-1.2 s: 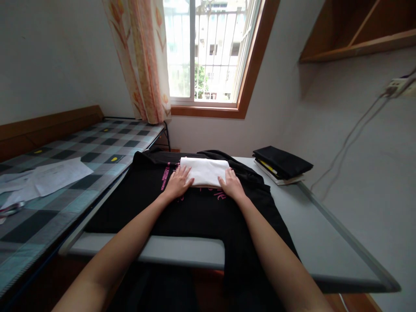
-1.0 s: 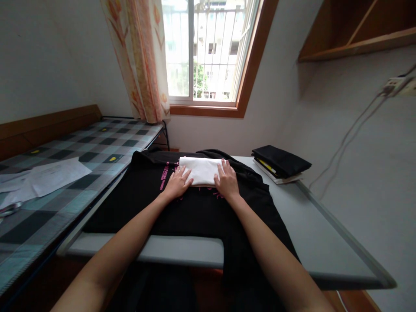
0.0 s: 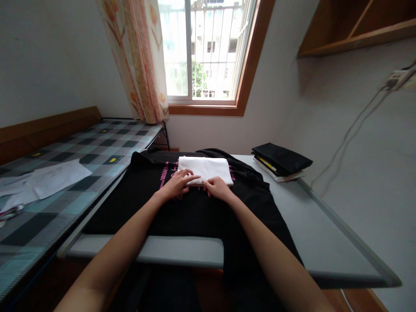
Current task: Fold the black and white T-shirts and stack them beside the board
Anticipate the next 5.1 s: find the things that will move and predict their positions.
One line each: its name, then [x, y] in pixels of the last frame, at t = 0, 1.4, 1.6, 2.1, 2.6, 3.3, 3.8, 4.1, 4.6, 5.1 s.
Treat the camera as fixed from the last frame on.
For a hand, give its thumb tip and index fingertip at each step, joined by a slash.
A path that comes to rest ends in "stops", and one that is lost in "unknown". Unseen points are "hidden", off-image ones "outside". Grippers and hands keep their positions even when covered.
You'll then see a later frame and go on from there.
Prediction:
folded white T-shirt: [204, 169] [221, 170] [248, 159] [226, 176] [227, 174] [228, 161] [275, 145] [295, 115] [280, 152] [282, 153]
left hand: [187, 186]/[200, 177] [188, 171]/[188, 179] [190, 174]/[189, 182] [192, 176]/[188, 184] [194, 179]/[189, 187] [195, 180]/[191, 187] stops
right hand: [202, 182]/[204, 192] [230, 159]/[227, 156] [240, 144]/[239, 144] [218, 187]/[217, 180] [218, 188]/[211, 179] [230, 166]/[231, 162] [270, 126]/[276, 128] [291, 118]/[289, 118] [264, 158]/[267, 152] [229, 168]/[235, 159]

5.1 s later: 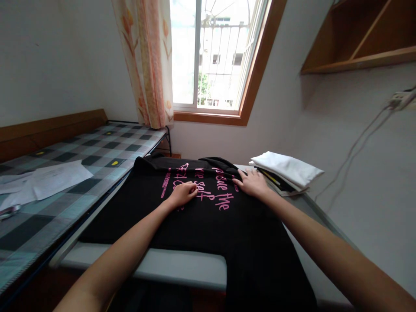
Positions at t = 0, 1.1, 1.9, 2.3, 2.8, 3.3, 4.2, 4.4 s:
black T-shirt with pink lettering: [200, 205] [203, 188] [203, 180] [203, 179] [203, 178] [203, 178] stops
left hand: [198, 190]/[195, 194] [182, 170]/[172, 165] [183, 163]/[174, 158] [180, 161]/[173, 158] [175, 160]/[171, 164] [177, 166]/[173, 163] [168, 178]/[167, 172] [162, 177]/[160, 171]
right hand: [233, 179]/[239, 170] [221, 183]/[227, 174] [220, 173]/[223, 166] [226, 170]/[230, 166] [224, 173]/[228, 173] [227, 175]/[228, 172] [239, 188]/[241, 179] [248, 187]/[252, 178]

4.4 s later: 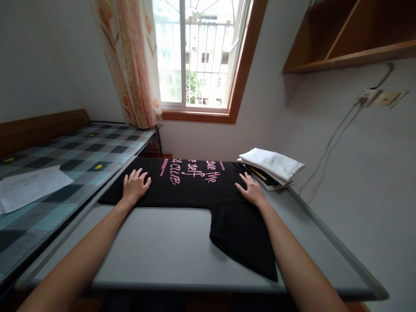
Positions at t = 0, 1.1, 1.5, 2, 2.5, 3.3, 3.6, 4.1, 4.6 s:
black T-shirt with pink lettering: [192, 181] [192, 181] [192, 181] [192, 182] [190, 197] [191, 201] [191, 201] [192, 200] [183, 186]
left hand: [149, 179]/[147, 173] [148, 182]/[144, 176] [149, 182]/[146, 176] [155, 186]/[151, 175] [142, 208]/[143, 193] [160, 182]/[157, 175] [159, 182]/[157, 175] [160, 182]/[154, 174] [154, 173]/[148, 167]
right hand: [236, 184]/[240, 175] [233, 186]/[236, 178] [230, 187]/[233, 179] [227, 189]/[231, 180] [232, 210]/[234, 195] [225, 173]/[230, 167] [235, 170]/[243, 169] [215, 186]/[222, 178] [202, 176]/[207, 168]

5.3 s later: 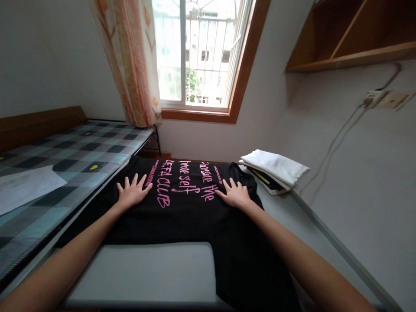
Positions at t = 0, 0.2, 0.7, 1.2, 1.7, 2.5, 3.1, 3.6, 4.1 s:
black T-shirt with pink lettering: [186, 199] [186, 199] [187, 199] [187, 201] [187, 202] [187, 198] [187, 192] [186, 176] [189, 188]
right hand: [215, 189]/[223, 180] [219, 174]/[226, 175] [222, 161]/[229, 164] [224, 158]/[231, 164] [223, 158]/[229, 163] [226, 199]/[230, 187] [230, 198]/[234, 186] [225, 179]/[228, 172] [236, 206]/[238, 193]

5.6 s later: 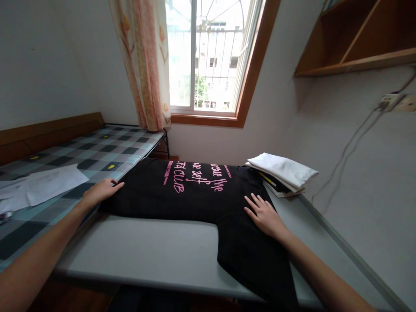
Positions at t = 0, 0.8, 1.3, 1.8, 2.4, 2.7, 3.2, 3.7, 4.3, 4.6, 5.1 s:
black T-shirt with pink lettering: hidden [198, 189] [195, 178] [196, 176] [197, 179] [196, 179] [196, 179] [192, 183] stops
right hand: [245, 209]/[245, 197] [242, 208]/[243, 195] [232, 188]/[234, 180] [235, 189]/[237, 180] [238, 189]/[240, 183] [238, 190]/[240, 184] [237, 191]/[239, 183] [235, 201]/[237, 191] [259, 193]/[255, 195] [259, 202]/[262, 210] [260, 214]/[264, 221]

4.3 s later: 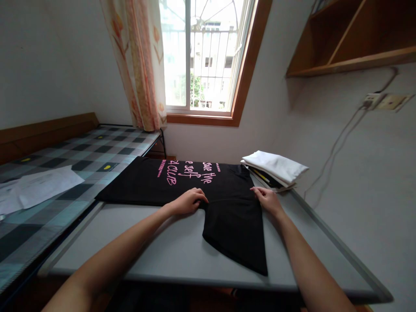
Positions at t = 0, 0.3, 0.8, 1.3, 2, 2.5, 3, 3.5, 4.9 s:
left hand: [198, 203]/[207, 203] [199, 211]/[210, 212] [212, 223]/[213, 223] [219, 211]/[219, 211] [207, 190]/[209, 189] [203, 192]/[205, 188] [204, 190]/[203, 187] [207, 191]/[209, 188] [211, 208]/[217, 198]
right hand: [252, 189]/[248, 192] [252, 198]/[255, 206] [253, 209]/[257, 216] [249, 202]/[247, 207] [237, 188]/[240, 189] [231, 180]/[232, 180] [239, 186]/[244, 192] [241, 188]/[246, 195] [217, 195]/[217, 185]

